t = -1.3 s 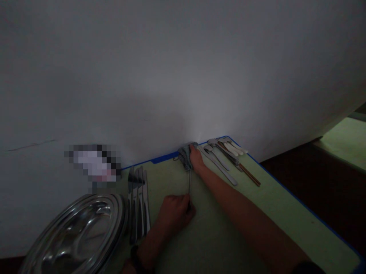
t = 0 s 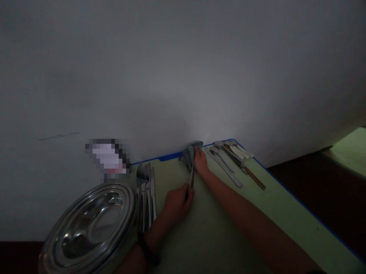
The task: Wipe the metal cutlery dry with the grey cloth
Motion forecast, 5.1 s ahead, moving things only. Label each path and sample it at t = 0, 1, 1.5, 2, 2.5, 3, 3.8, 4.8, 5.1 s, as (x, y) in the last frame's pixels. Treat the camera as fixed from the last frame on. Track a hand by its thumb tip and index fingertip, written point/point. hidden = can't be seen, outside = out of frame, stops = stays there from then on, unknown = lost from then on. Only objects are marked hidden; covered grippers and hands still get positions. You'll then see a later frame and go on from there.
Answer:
grey cloth: (190, 155) (186, 155) (181, 172) (188, 167) (183, 166) (193, 162) (193, 160) (198, 158) (188, 162)
metal table knife: (192, 174) (187, 172) (186, 175) (193, 180) (187, 174) (192, 179) (193, 180) (198, 179) (192, 180)
left hand: (192, 191)/(191, 196) (191, 185)/(187, 200) (192, 186)/(191, 196) (198, 197)/(192, 210) (190, 184)/(193, 183) (193, 192)/(196, 190) (195, 191)/(194, 199) (198, 197)/(191, 210) (195, 190)/(190, 203)
right hand: (195, 146)/(190, 153) (192, 146)/(188, 153) (187, 159)/(186, 168) (195, 155)/(189, 158) (188, 159)/(185, 161) (201, 152)/(192, 153) (202, 149)/(193, 152) (207, 146)/(197, 150) (196, 151)/(190, 155)

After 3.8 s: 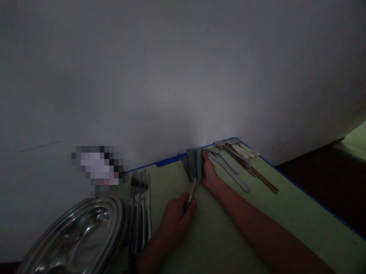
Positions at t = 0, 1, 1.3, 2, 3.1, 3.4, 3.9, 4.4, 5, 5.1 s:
grey cloth: (193, 164) (198, 160) (187, 165) hidden (181, 181) (183, 181) (188, 176) (186, 179) (193, 178) (193, 178)
metal table knife: (193, 186) (199, 186) (191, 187) (191, 187) (191, 178) (192, 174) (193, 186) (187, 172) (221, 154) (221, 156)
left hand: (196, 200)/(195, 209) (200, 208)/(193, 223) (196, 199)/(191, 215) (195, 198)/(189, 215) (193, 194)/(192, 212) (196, 195)/(192, 216) (200, 207)/(199, 214) (191, 196)/(191, 208) (200, 205)/(201, 206) (201, 205)/(203, 206)

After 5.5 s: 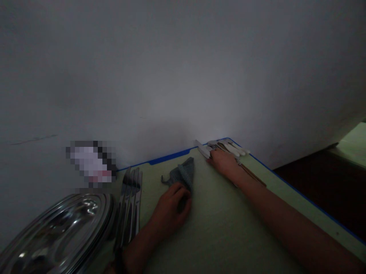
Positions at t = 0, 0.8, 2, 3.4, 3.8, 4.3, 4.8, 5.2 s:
grey cloth: (184, 174) (184, 174) (180, 182) (184, 173) (191, 160) (191, 158) (183, 163) (187, 167)
metal table knife: (210, 156) hidden (220, 168) stops
metal table knife: (140, 202) (140, 202) (142, 211) (163, 194) (164, 190) (174, 184) (173, 177) (178, 175)
left hand: (188, 200)/(191, 201) (189, 202)/(192, 202) (161, 206)/(160, 194) (156, 210)/(158, 204) (165, 198)/(163, 192) (176, 182)/(177, 179) (175, 179)/(174, 169) (181, 181)/(179, 187)
right hand: (209, 160)/(211, 158) (195, 160)/(197, 159) (184, 173)/(185, 175) (193, 163)/(190, 160) (201, 157)/(200, 154) (199, 159)/(194, 154) (195, 164)/(190, 162) (192, 159)/(190, 162)

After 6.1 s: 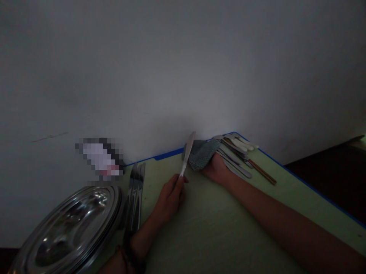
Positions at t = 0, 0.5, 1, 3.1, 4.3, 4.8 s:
grey cloth: (201, 154) (189, 162) hidden hidden (187, 159) (192, 149)
metal table knife: (184, 167) (188, 171) (196, 183) (194, 179) (187, 173) (192, 173)
left hand: (185, 179)/(188, 184) (188, 181)/(189, 189) (196, 195)/(195, 198) (191, 207)/(191, 206) (193, 189)/(196, 184) (194, 202)/(197, 197)
right hand: (203, 146)/(196, 144) (190, 157)/(187, 156) unknown

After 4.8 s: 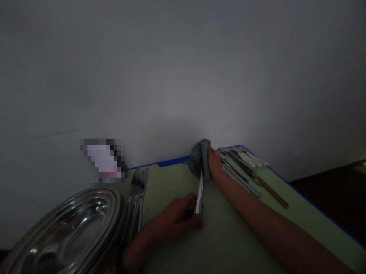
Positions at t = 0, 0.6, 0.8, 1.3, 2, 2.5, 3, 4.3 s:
grey cloth: (200, 159) (187, 157) (182, 163) (205, 186) (221, 175) (236, 171) (230, 174) (232, 178)
metal table knife: (201, 185) (191, 160) (187, 160) (175, 174) (189, 175) (180, 174) (177, 175) (187, 181)
left hand: (202, 219)/(204, 213) (190, 189)/(193, 191) (186, 186)/(185, 193) (168, 175)/(172, 181) (176, 178)/(178, 184) (161, 177)/(163, 189) (159, 175)/(161, 186) (181, 186)/(177, 186)
right hand: (205, 144)/(200, 151) (198, 140)/(192, 147) (188, 146)/(184, 153) (189, 180)/(196, 183) (208, 174)/(211, 176) (221, 163)/(219, 168) (218, 171)/(213, 173) (216, 175)/(215, 180)

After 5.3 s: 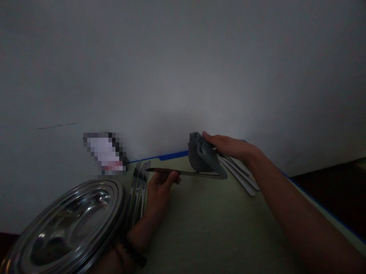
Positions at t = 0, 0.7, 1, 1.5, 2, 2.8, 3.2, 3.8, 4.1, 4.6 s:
grey cloth: (204, 156) (220, 169) (212, 178) (227, 166) (210, 179) (210, 176) (215, 155) (201, 151) (197, 157) (189, 161)
metal table knife: (185, 173) (179, 166) (184, 171) (182, 166) (184, 172) (174, 171) (173, 169) (178, 185) (180, 189) (183, 191)
left hand: (176, 172)/(175, 174) (169, 167)/(167, 168) (176, 172)/(176, 172) (173, 168)/(174, 171) (179, 172)/(175, 171) (179, 171)/(176, 168) (173, 169)/(171, 169) (179, 174)/(176, 172) (184, 175)/(181, 176) (190, 176)/(185, 181)
right hand: (201, 136)/(197, 153) (206, 163)/(207, 169) (199, 172)/(199, 178) (211, 159)/(210, 167) (194, 174)/(199, 179) (198, 170)/(200, 175) (206, 144)/(203, 151) (209, 142)/(199, 142) (208, 149)/(195, 147) (195, 155)/(186, 158)

